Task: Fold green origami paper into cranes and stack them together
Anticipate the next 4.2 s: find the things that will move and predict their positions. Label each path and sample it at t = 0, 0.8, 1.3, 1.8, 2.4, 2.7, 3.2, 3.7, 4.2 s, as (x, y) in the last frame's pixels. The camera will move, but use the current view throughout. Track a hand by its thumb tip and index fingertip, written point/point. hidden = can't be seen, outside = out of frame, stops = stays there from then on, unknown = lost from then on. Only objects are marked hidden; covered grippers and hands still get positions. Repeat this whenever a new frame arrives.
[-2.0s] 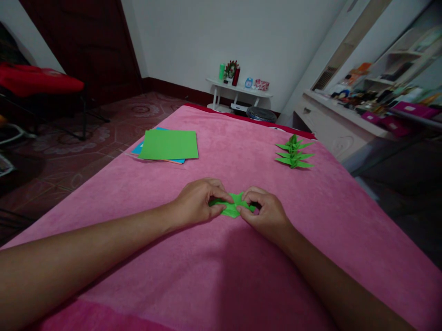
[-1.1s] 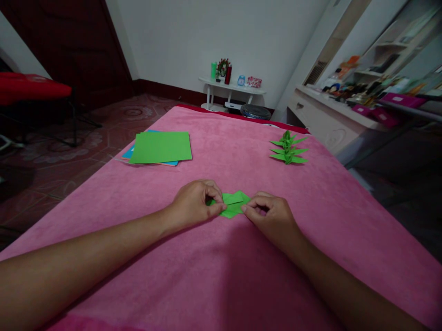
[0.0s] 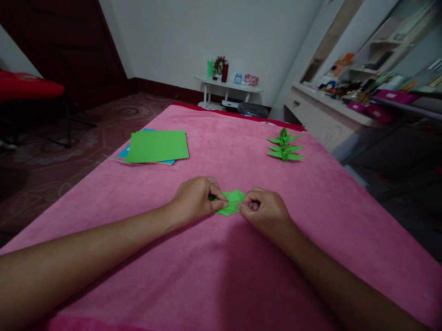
partly folded green origami paper: (231, 202) (230, 200) (233, 171) (235, 183) (248, 185) (249, 185) (250, 184) (244, 190) (234, 187)
left hand: (225, 204)/(228, 202) (231, 202)/(224, 194) (243, 169)/(241, 166) (246, 179)/(243, 181) (254, 195)/(246, 199) (255, 197)/(246, 202) (250, 187)/(248, 195) (242, 178)/(238, 197) (248, 191)/(241, 192)
right hand: (243, 205)/(247, 210) (243, 193)/(249, 193) (245, 166)/(242, 173) (249, 171)/(249, 183) (252, 169)/(250, 176) (252, 170)/(251, 175) (255, 168)/(254, 173) (248, 174)/(246, 177) (247, 172)/(245, 176)

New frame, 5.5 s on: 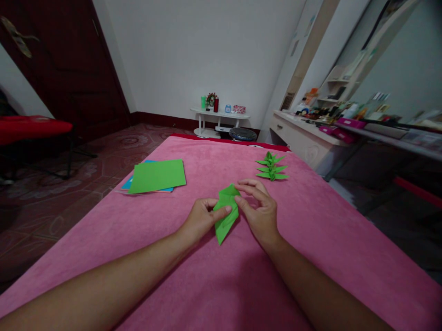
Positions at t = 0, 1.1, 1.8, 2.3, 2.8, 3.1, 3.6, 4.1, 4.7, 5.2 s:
partly folded green origami paper: (227, 211) (225, 214) (225, 217) (226, 214) (224, 217) (222, 217) (221, 218) (222, 221) (225, 208) (225, 209)
left hand: (235, 209)/(233, 214) (228, 201)/(228, 208) (224, 197)/(224, 210) (231, 206)/(231, 201) (231, 209)/(230, 203) (230, 206)/(228, 208) (230, 205)/(225, 208) (232, 206)/(227, 212) (233, 210)/(227, 191) (230, 212)/(226, 190)
right hand: (238, 196)/(235, 187) (227, 206)/(236, 191) (230, 202)/(233, 204) (233, 198)/(234, 201) (231, 201)/(232, 201) (229, 201)/(231, 202) (229, 201)/(229, 202) (232, 198)/(233, 199) stops

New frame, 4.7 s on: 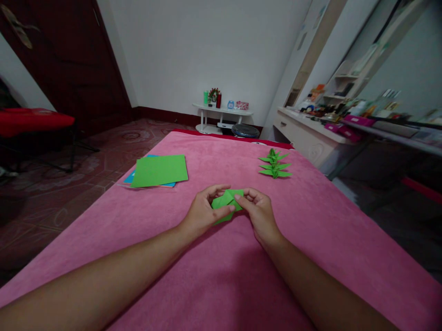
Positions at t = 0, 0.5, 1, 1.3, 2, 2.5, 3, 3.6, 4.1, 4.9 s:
partly folded green origami paper: (227, 204) (228, 205) (229, 204) (231, 201) (232, 191) (234, 191) (234, 193) stops
left hand: (235, 206)/(230, 187) (233, 209)/(229, 186) (231, 204)/(225, 185) (233, 204)/(226, 187) (232, 201)/(231, 197) (234, 206)/(235, 198) (235, 208)/(235, 201) stops
right hand: (236, 196)/(236, 198) (237, 196)/(237, 197) (241, 192)/(241, 194) (244, 190)/(243, 191) (232, 197)/(238, 187) (239, 193)/(246, 181) (245, 191)/(248, 182) (236, 196)/(239, 186) (237, 195)/(239, 186) (229, 208)/(230, 198)

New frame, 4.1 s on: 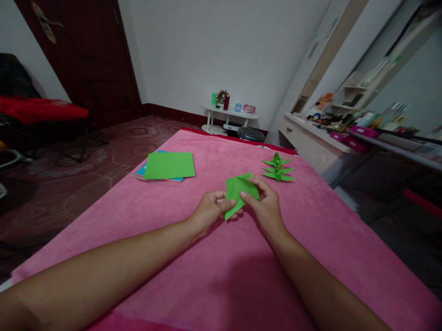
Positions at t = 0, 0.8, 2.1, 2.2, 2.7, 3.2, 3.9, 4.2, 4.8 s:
left hand: (239, 200)/(239, 200) (239, 204)/(238, 201) (239, 203)/(239, 199) (239, 203)/(238, 199) (230, 190)/(239, 193) (227, 187)/(235, 192) (228, 190)/(234, 191) (230, 194)/(235, 194) (230, 191)/(238, 192)
right hand: (242, 193)/(244, 185) (235, 204)/(235, 196) (236, 204)/(237, 199) (235, 204)/(237, 202) (238, 197)/(236, 193) (236, 201)/(235, 198) (233, 205)/(231, 197) (233, 206)/(230, 199) (239, 197)/(236, 193)

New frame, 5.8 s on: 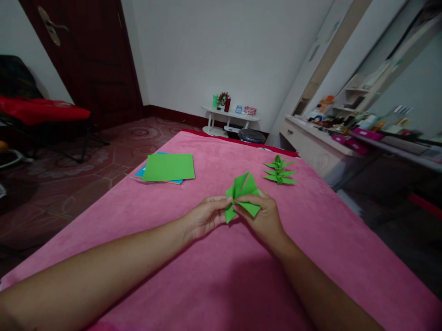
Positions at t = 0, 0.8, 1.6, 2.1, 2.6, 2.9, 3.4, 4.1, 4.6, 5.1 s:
partly folded green origami paper: (241, 196) (238, 200) (239, 201) (239, 202) (238, 205) (238, 206) (236, 204) stops
left hand: (232, 202)/(238, 200) (232, 202)/(236, 200) (228, 194)/(236, 196) (228, 194)/(236, 197) (233, 196)/(241, 204) (234, 196)/(240, 206) (231, 193)/(239, 199) (229, 192)/(235, 204) (230, 193)/(233, 184) (231, 195)/(232, 185)
right hand: (233, 206)/(234, 203) (237, 208)/(231, 200) (245, 207)/(231, 198) (242, 209)/(229, 201) (244, 210)/(231, 205) (244, 211)/(232, 205) (244, 212)/(233, 205) (238, 213)/(228, 201) stops

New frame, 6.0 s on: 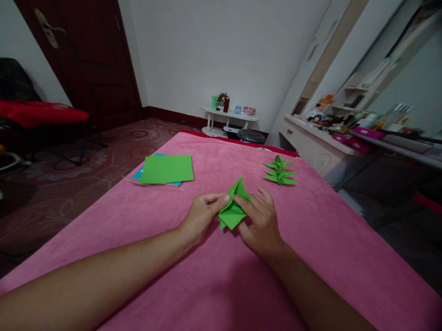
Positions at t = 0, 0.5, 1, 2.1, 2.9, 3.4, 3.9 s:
partly folded green origami paper: (234, 205) (234, 206) (236, 206) (241, 218) (235, 201) (237, 206) (231, 201)
left hand: (231, 199)/(235, 199) (229, 198)/(231, 201) (231, 198)/(232, 200) (238, 205)/(240, 211) (229, 193)/(229, 194) (231, 197)/(231, 195) (228, 201)/(232, 198)
right hand: (239, 214)/(232, 199) (241, 214)/(232, 198) (244, 210)/(246, 194) (242, 201)/(243, 199) (249, 192)/(250, 195) (238, 199)/(238, 205) (241, 201)/(240, 190)

